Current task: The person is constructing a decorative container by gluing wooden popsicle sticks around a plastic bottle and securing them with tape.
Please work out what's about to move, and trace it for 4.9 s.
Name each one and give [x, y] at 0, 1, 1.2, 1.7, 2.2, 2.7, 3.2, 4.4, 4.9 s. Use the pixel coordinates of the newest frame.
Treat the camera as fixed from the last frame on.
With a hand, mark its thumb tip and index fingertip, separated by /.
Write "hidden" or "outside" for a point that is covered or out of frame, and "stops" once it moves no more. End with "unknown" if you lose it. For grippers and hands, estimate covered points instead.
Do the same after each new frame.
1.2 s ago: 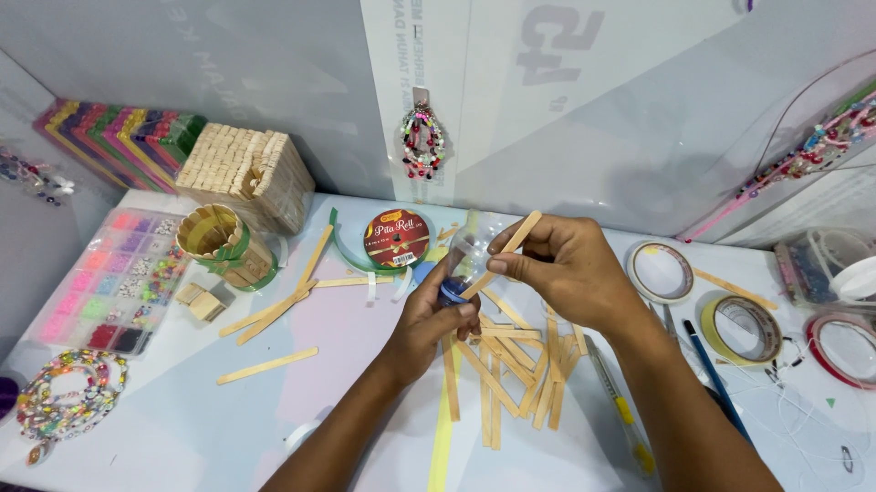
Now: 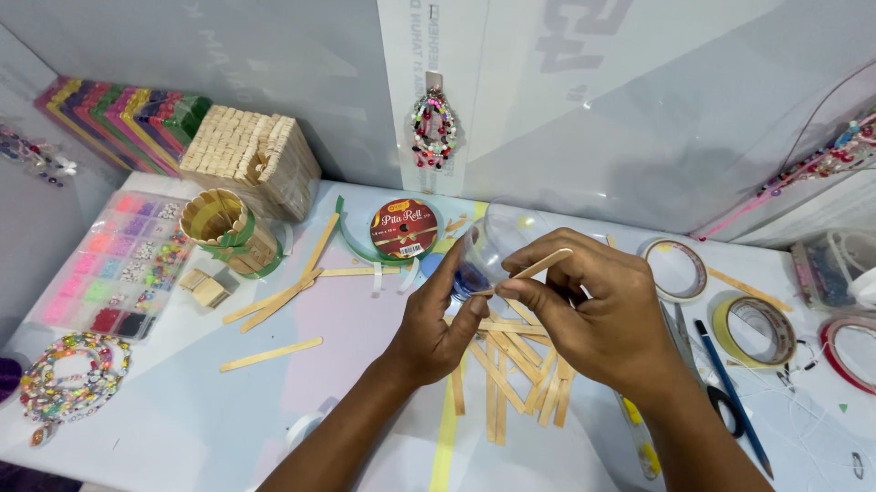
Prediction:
wooden popsicle stick: [526, 272] [532, 263] [530, 265] [538, 249] [534, 246] stops
right hand: [499, 284]/[525, 289] [513, 274]/[584, 308] [511, 274]/[584, 312] [516, 256]/[534, 222] [522, 246]/[555, 207] [516, 246]/[549, 213] [517, 247]/[546, 215] [531, 231]/[539, 200] [510, 255]/[524, 198]

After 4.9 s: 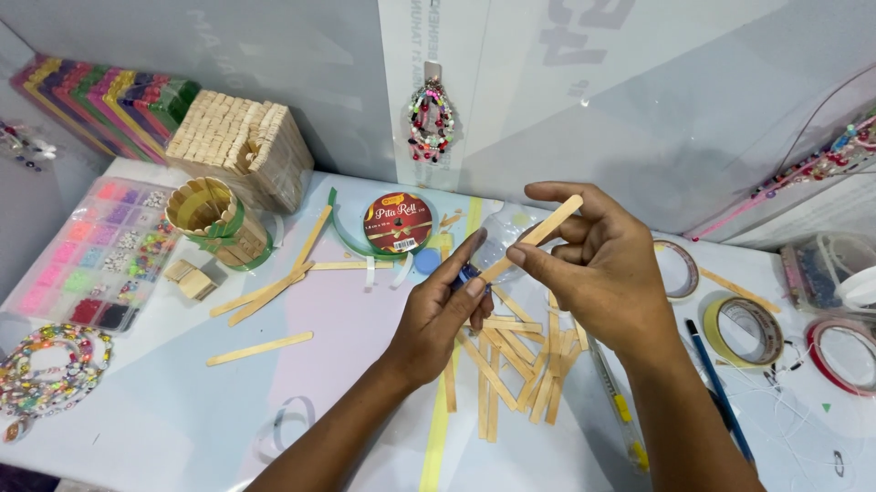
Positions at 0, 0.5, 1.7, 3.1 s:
clear plastic bottle with blue neck: [500, 243] [501, 243] [495, 242] [506, 267]
wooden popsicle stick: [531, 241] [533, 241] [503, 224] [522, 243]
left hand: [478, 282]/[481, 230] [478, 283]/[483, 231] [461, 274]/[475, 228] [469, 275]/[506, 254]
right hand: [510, 253]/[526, 195] [514, 254]/[527, 192] [548, 233]/[565, 178] [529, 233]/[547, 183]

